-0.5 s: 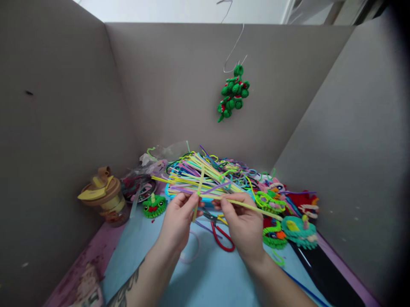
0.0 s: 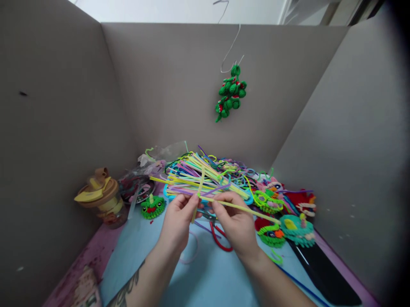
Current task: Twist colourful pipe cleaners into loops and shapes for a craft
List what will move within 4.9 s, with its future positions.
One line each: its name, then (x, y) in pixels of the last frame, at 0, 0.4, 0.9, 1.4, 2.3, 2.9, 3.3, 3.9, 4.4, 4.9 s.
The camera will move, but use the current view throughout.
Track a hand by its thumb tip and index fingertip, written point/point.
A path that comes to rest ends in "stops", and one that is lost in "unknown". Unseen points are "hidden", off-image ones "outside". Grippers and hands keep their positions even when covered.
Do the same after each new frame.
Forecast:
yellow and purple pipe cleaner star: (199, 196) (206, 200) (207, 200) (207, 201) (208, 202) (206, 199) (195, 199) (199, 203) (194, 197) (198, 198)
left hand: (201, 194)/(200, 198) (208, 198)/(207, 203) (208, 201)/(207, 206) (209, 202)/(209, 208) (210, 205)/(210, 211) (203, 202)/(204, 207) (193, 201)/(191, 208) (199, 205)/(196, 215) (196, 197)/(192, 206) (201, 199)/(194, 208)
right hand: (214, 201)/(214, 202) (213, 201)/(212, 205) (212, 202)/(212, 205) (212, 203)/(212, 208) (213, 204)/(213, 209) (206, 205)/(206, 205) (204, 210)/(201, 209) (201, 211)/(200, 219) (201, 209)/(199, 211) (199, 209)/(199, 218)

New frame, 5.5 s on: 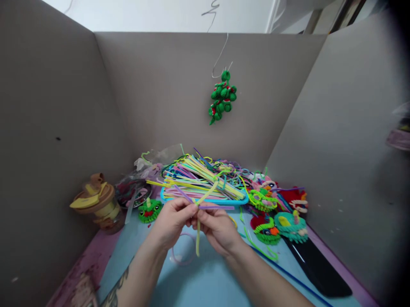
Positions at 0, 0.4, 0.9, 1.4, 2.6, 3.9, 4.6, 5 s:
yellow and purple pipe cleaner star: (197, 206) (196, 205) (195, 202) (190, 198) (185, 194) (198, 206) (206, 217) (205, 216)
left hand: (198, 205)/(193, 215) (199, 205)/(193, 214) (197, 202)/(191, 210) (192, 198)/(187, 208) (187, 193)/(180, 205) (199, 206)/(196, 206) (210, 217)/(201, 226) (209, 217)/(203, 225)
right hand: (197, 211)/(194, 214) (196, 211)/(195, 215) (195, 207)/(195, 215) (193, 209)/(193, 213) (184, 214)/(190, 223) (199, 206)/(198, 209) (206, 201)/(208, 205) (207, 197)/(212, 204)

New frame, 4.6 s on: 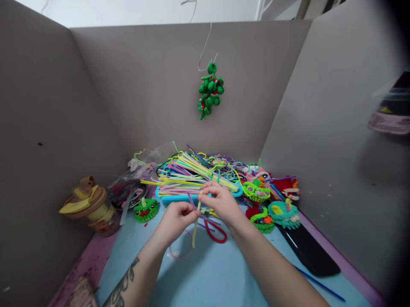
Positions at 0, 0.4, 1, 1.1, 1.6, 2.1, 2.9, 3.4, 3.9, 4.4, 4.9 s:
yellow and purple pipe cleaner star: (198, 212) (198, 212) (177, 192) (177, 193) (178, 193) (177, 194) (177, 195) (188, 199) stops
left hand: (202, 212)/(194, 222) (202, 212)/(196, 220) (178, 190)/(175, 197) (179, 190)/(177, 196) (179, 192)/(177, 198) (180, 193)/(176, 199) (179, 192)/(175, 198) (189, 198)/(185, 199) (192, 201)/(191, 198) stops
right hand: (198, 197)/(200, 200) (199, 193)/(204, 199) (190, 197)/(192, 197) (184, 205)/(187, 211) (180, 214)/(184, 219) (179, 216)/(187, 221) (178, 219)/(183, 222) (187, 199)/(187, 201) (190, 199)/(191, 201) stops

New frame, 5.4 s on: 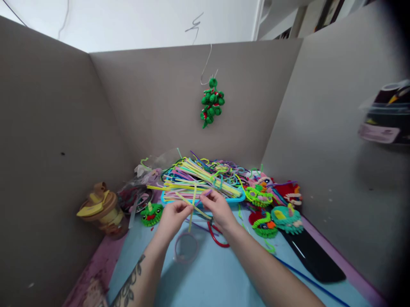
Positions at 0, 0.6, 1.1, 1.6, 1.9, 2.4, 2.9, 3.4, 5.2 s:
yellow and purple pipe cleaner star: (193, 206) (182, 196) (193, 203) (198, 203) (199, 202) (201, 199) (204, 197) (205, 196) (182, 195)
left hand: (194, 206)/(192, 214) (183, 196)/(182, 201) (195, 205)/(192, 207) (199, 207)/(199, 208) (200, 208)/(202, 207) (192, 204)/(189, 207) (200, 209)/(199, 209) (205, 211)/(204, 207) (184, 196)/(183, 199)
right hand: (199, 197)/(201, 198) (186, 210)/(186, 213) (191, 205)/(192, 206) (196, 200)/(198, 207) (198, 198)/(199, 205) (200, 197)/(204, 204) (201, 197)/(207, 204) (204, 194)/(207, 201) (199, 267)/(193, 259)

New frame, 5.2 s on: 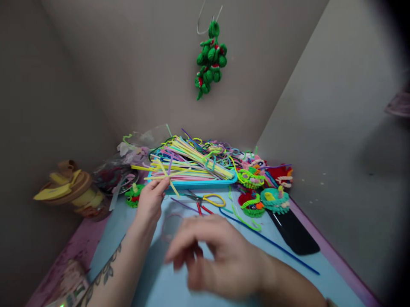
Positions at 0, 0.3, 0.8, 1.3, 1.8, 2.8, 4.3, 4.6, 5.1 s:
yellow and purple pipe cleaner star: (168, 177) (175, 181) (185, 190) (192, 177) (188, 180) (172, 183) (179, 187) stops
left hand: (171, 178)/(169, 181) (177, 184)/(177, 186) (186, 192)/(186, 194) (179, 187)/(178, 179) (183, 190)/(183, 188) (173, 183)/(163, 178) (181, 188)/(172, 184) stops
right hand: (180, 271)/(173, 258) (189, 183)/(189, 175) (186, 186)/(185, 188) (194, 174)/(196, 180) (187, 181)/(189, 187) (178, 191)/(182, 195) (183, 190)/(180, 193) stops

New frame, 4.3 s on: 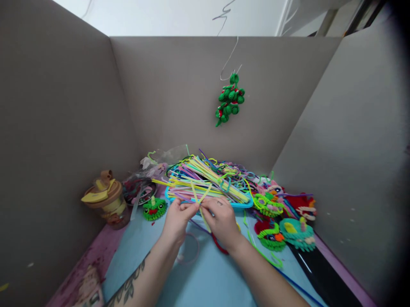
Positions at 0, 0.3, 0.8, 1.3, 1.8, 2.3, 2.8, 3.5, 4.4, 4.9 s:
yellow and purple pipe cleaner star: (199, 204) (199, 204) (199, 204) (199, 205) (188, 198) (190, 198) (203, 209) (219, 246) (219, 253) (222, 262)
pale pink pipe cleaner ring: (188, 249) (188, 249) (188, 249) (188, 249) (188, 249) (188, 249) (188, 249) (188, 219) (207, 240) (207, 252)
left hand: (200, 204)/(191, 200) (200, 204)/(190, 201) (199, 205)/(191, 200) (201, 206)/(192, 204) (190, 198)/(180, 198) (192, 199)/(181, 201) (197, 209)/(195, 205) (191, 223)/(186, 218) (204, 241)/(203, 244) (200, 237)/(208, 246)
right hand: (203, 206)/(199, 209) (202, 207)/(199, 210) (202, 207)/(199, 211) (204, 208)/(199, 212) (208, 202)/(206, 201) (205, 203)/(205, 195) (205, 207)/(207, 212) (220, 245)/(220, 250) (220, 249)/(220, 256) (220, 260)/(223, 265)

